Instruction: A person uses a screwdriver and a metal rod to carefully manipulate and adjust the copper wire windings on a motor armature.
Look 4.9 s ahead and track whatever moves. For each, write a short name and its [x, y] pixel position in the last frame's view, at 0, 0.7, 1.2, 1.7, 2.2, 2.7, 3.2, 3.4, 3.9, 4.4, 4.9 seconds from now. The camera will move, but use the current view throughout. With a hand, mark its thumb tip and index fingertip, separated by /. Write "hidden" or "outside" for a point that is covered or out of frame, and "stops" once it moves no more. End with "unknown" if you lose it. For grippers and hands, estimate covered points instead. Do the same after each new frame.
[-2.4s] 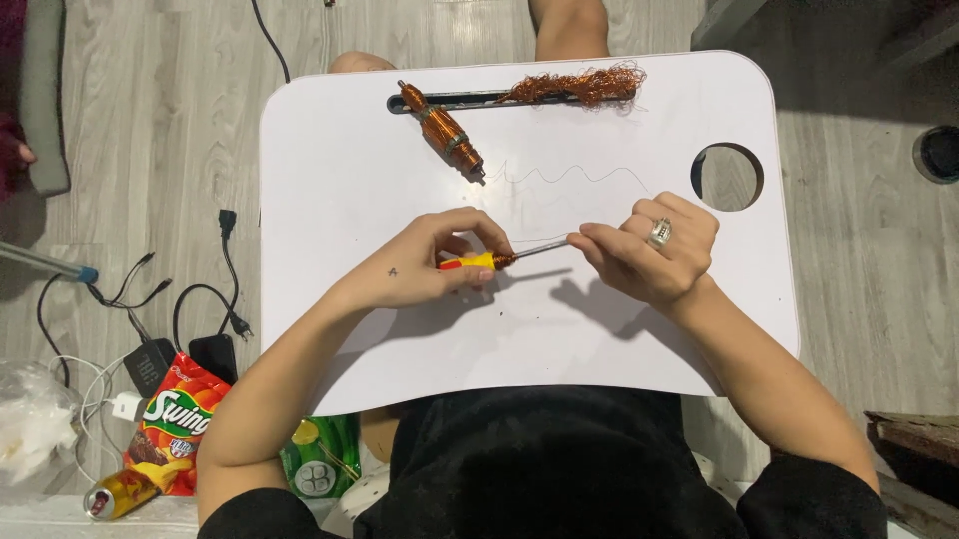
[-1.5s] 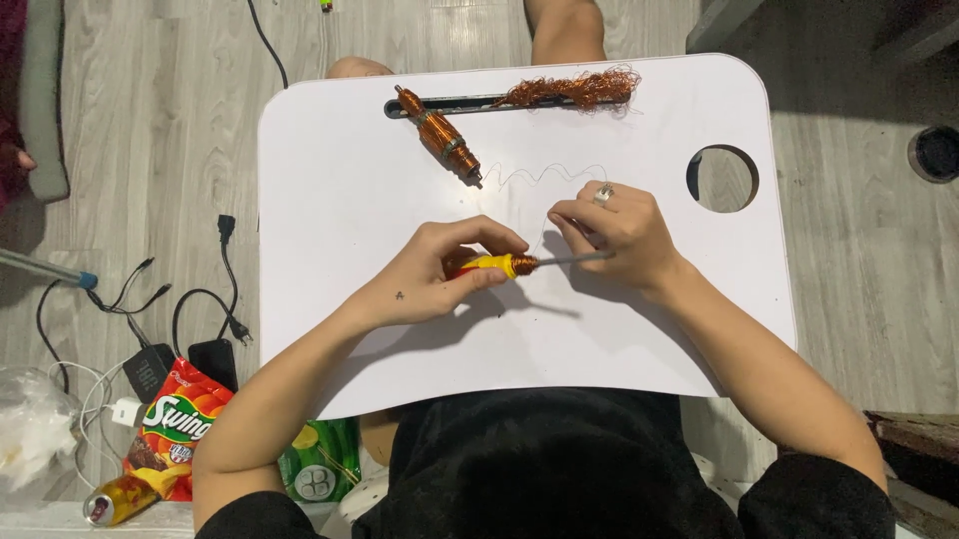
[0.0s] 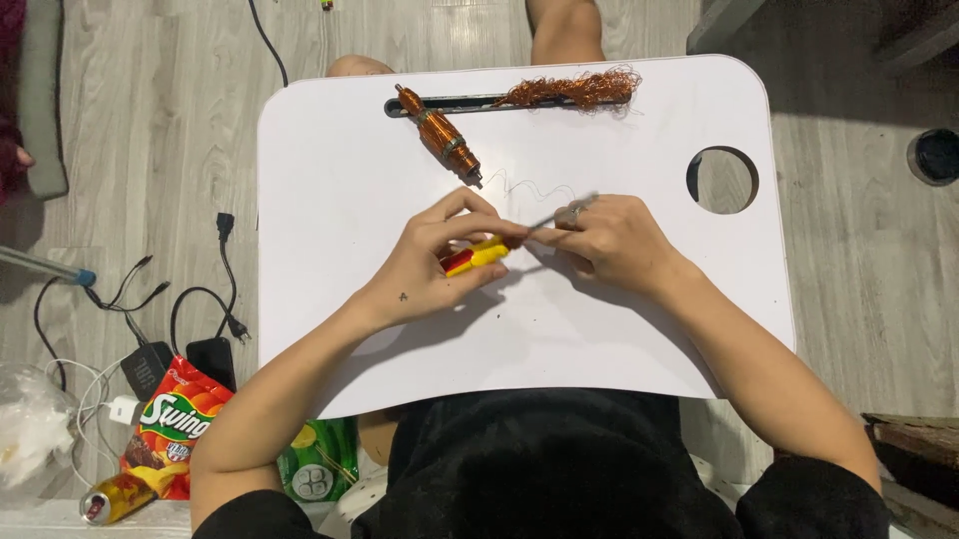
yellow and red screwdriver: [512, 241] [528, 272] [485, 198] [537, 280] [529, 271] [505, 226] [481, 200] [475, 196] [474, 196] [474, 192] [495, 214]
thin copper wire strand: [557, 192] [559, 236] [568, 188] [562, 200] [586, 184] [575, 203] [573, 194] [574, 190] [569, 196] [558, 211] [553, 217]
left hand: [503, 265]/[520, 229] [505, 284]/[530, 234] [474, 226]/[503, 221] [521, 296]/[529, 242] [511, 284]/[530, 241] [489, 248]/[494, 243] [466, 219]/[477, 222] [460, 216]/[474, 219] [461, 221]/[471, 221] [457, 216]/[468, 214] [487, 242]/[485, 226]
right hand: [549, 227]/[537, 234] [548, 237]/[577, 253] [539, 246]/[531, 250] [546, 225]/[558, 229] [542, 231]/[595, 246] [545, 242]/[568, 254] [565, 228]/[544, 225] [568, 223]/[548, 221] [557, 235]/[539, 229] [536, 261]/[523, 252] [538, 266]/[522, 259]

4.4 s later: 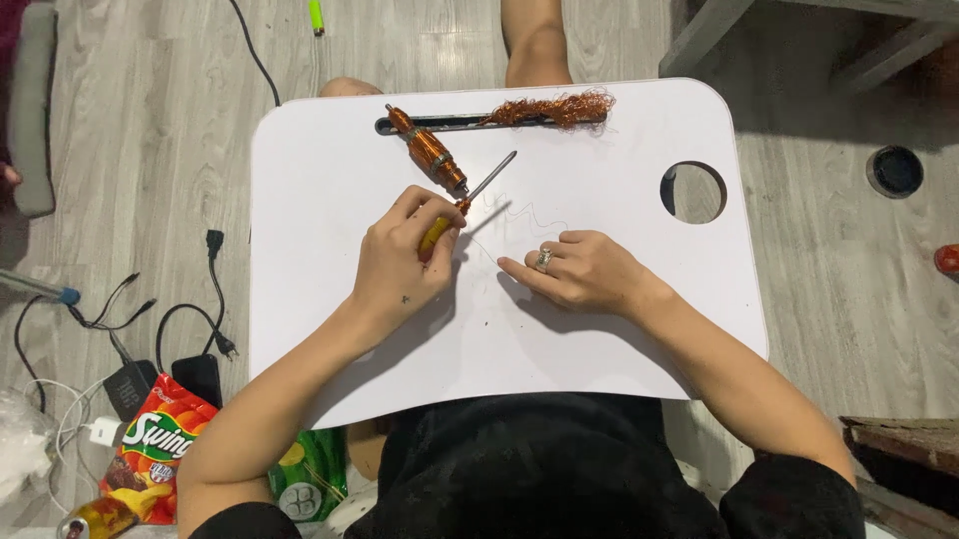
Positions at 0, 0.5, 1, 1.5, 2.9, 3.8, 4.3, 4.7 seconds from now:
yellow and red screwdriver: [463, 205] [483, 226] [481, 219] [491, 229] [516, 285] [480, 216] [495, 235] [493, 238]
thin copper wire strand: [542, 223] [538, 230] [532, 225] [498, 249] [538, 211] [525, 226] [512, 203] [508, 204]
left hand: [447, 228]/[457, 226] [476, 253]/[474, 238] [466, 240]/[474, 231] [478, 242]/[487, 225] [508, 301]/[514, 277] [477, 232]/[469, 208] [487, 247]/[490, 226] [485, 249]/[490, 230]
right hand: [523, 271]/[511, 262] [525, 276]/[510, 269] [523, 274]/[515, 267] [523, 283]/[508, 285] [538, 235]/[535, 238] [532, 241]/[530, 249] [528, 237]/[528, 243] [528, 235]/[527, 240]

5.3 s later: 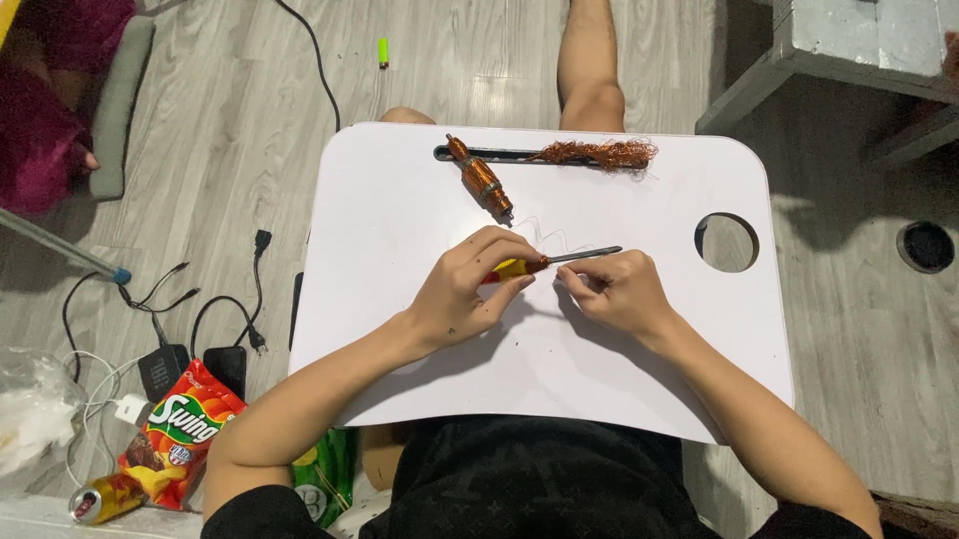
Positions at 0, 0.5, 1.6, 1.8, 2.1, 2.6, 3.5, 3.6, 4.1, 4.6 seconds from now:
yellow and red screwdriver: [539, 264] [538, 263] [544, 263] [545, 262] [542, 261] [555, 304] [530, 279] [531, 287] [506, 235] [558, 353]
thin copper wire strand: [551, 235] [550, 233] [563, 231] [566, 228] [567, 227] [579, 235] [580, 230] [581, 226] [553, 281] [564, 239]
left hand: [529, 274]/[537, 256] [528, 274]/[536, 256] [529, 281]/[536, 263] [528, 282]/[536, 261] [531, 281]/[535, 263] [545, 323]/[552, 308] [523, 290]/[544, 264] [521, 294]/[543, 266] [496, 257]/[516, 256] [539, 359]/[563, 288]
right hand: [565, 267]/[565, 274] [564, 266]/[564, 272] [575, 266]/[576, 260] [576, 264]/[576, 258] [574, 266]/[575, 258] [587, 263]/[580, 251] [565, 271]/[589, 286] [560, 271]/[586, 285] [570, 290]/[575, 295] [568, 273]/[566, 279]

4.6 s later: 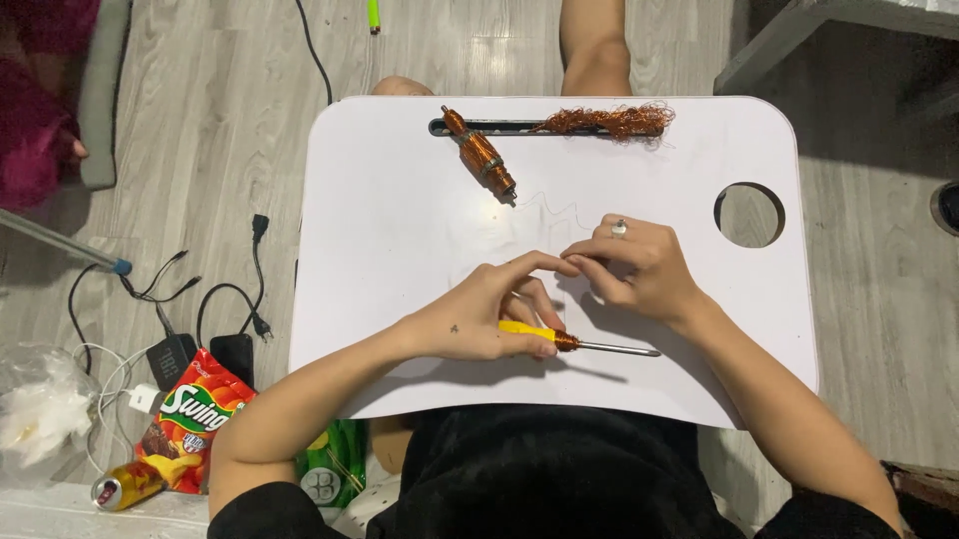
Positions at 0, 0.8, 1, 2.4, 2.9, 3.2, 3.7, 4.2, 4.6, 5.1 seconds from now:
yellow and red screwdriver: [568, 341] [510, 221] [502, 207] [498, 210] [558, 328] [543, 321] [520, 215] [551, 322] [523, 255] [503, 227]
thin copper wire strand: [571, 219] [580, 240] [564, 245] [582, 244] [587, 216] [598, 211] [576, 219] [598, 211] [578, 211] [569, 248]
left hand: [548, 349]/[571, 272] [509, 252]/[508, 232] [493, 231]/[501, 220] [489, 236]/[497, 225] [537, 332]/[554, 272] [526, 330]/[549, 268] [506, 233]/[521, 235] [535, 332]/[560, 265] [505, 274]/[509, 276] [490, 244]/[500, 248]
right hand: [576, 256]/[574, 261] [579, 242]/[589, 253] [577, 248]/[576, 257] [578, 246]/[603, 252] [574, 240]/[599, 251] [565, 244]/[620, 258] [573, 261]/[577, 270] [581, 250]/[598, 259] [575, 261]/[598, 269] [594, 239]/[588, 246]

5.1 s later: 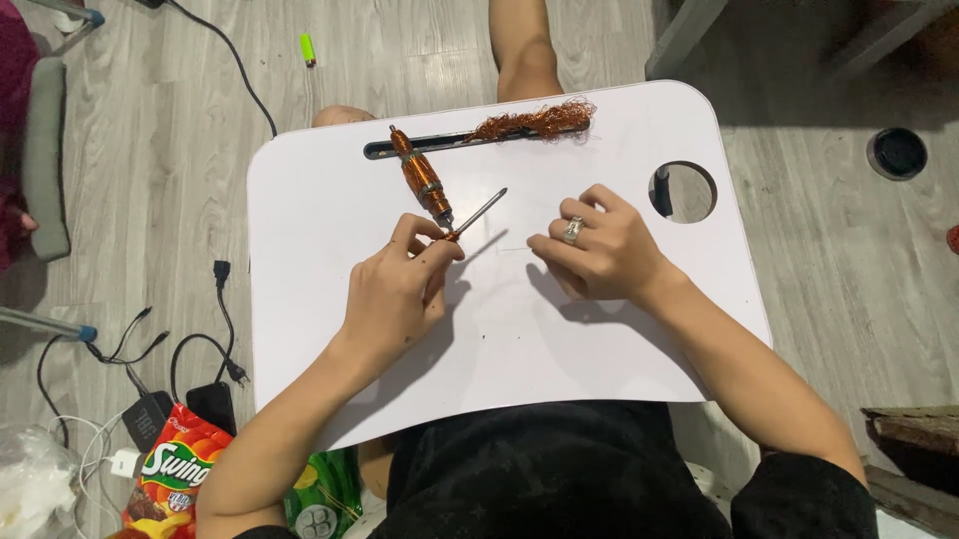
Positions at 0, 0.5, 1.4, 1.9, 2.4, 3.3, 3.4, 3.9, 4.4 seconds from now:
yellow and red screwdriver: [453, 237] [432, 217] [512, 308] [452, 217] [522, 340] [466, 236] [463, 232] [436, 210] [515, 278]
thin copper wire strand: [518, 249] [490, 286] [512, 240] [528, 219] [513, 215] [539, 214] [537, 210] [525, 243] [550, 191]
left hand: [442, 254]/[453, 257] [425, 240]/[434, 247] [499, 323]/[502, 255] [441, 229]/[451, 230] [505, 347]/[511, 350] [466, 264]/[457, 246] [463, 259]/[456, 242] [437, 230]/[445, 227] [492, 284]/[512, 287]
right hand: [540, 238]/[537, 245] [521, 293]/[504, 297] [524, 251]/[565, 264] [526, 268]/[522, 271] [521, 244]/[513, 248] [526, 266]/[551, 270] [525, 260]/[544, 267] [525, 261]/[545, 265] [532, 227]/[556, 238]

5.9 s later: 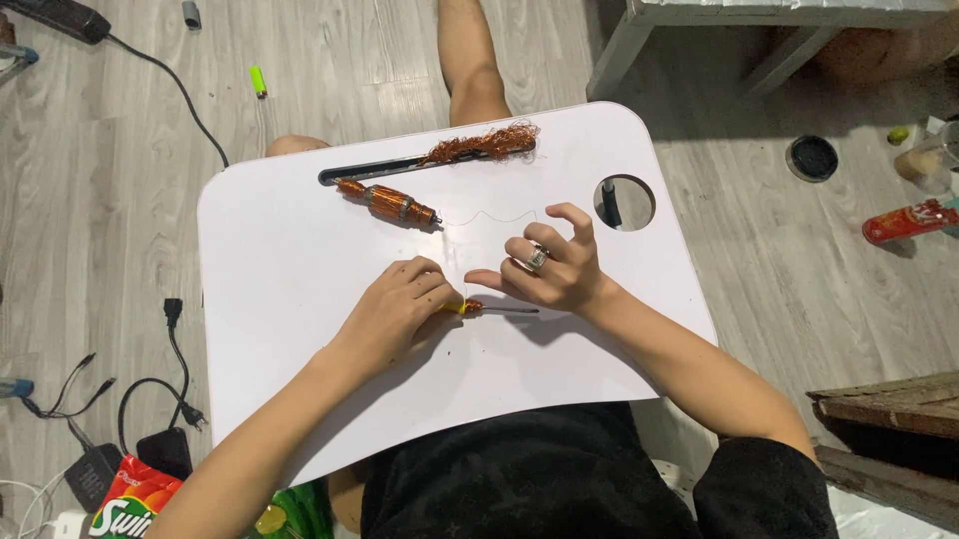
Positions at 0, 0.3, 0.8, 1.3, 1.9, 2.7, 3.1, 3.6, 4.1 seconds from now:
yellow and red screwdriver: [474, 307] [476, 309] [472, 314] [473, 304] [471, 289] [462, 276] [456, 264] [452, 262] [449, 263]
thin copper wire strand: [509, 220] [501, 227] [494, 238] [492, 233] [494, 237] [476, 241] [465, 243] [475, 254] [468, 246]
left hand: [459, 313]/[455, 304] [464, 317]/[455, 300] [464, 336]/[451, 310] [453, 317]/[450, 296] [448, 299]/[443, 285] [444, 283]/[432, 272] [436, 274]/[432, 268] [439, 274]/[427, 260] [434, 274]/[426, 263]
right hand: [472, 262]/[517, 268] [475, 268]/[511, 271] [469, 273]/[516, 280] [469, 262]/[511, 274] [484, 254]/[513, 276] [472, 272]/[489, 287] [466, 294]/[489, 305] [475, 299]/[497, 300] [465, 293]/[477, 301]

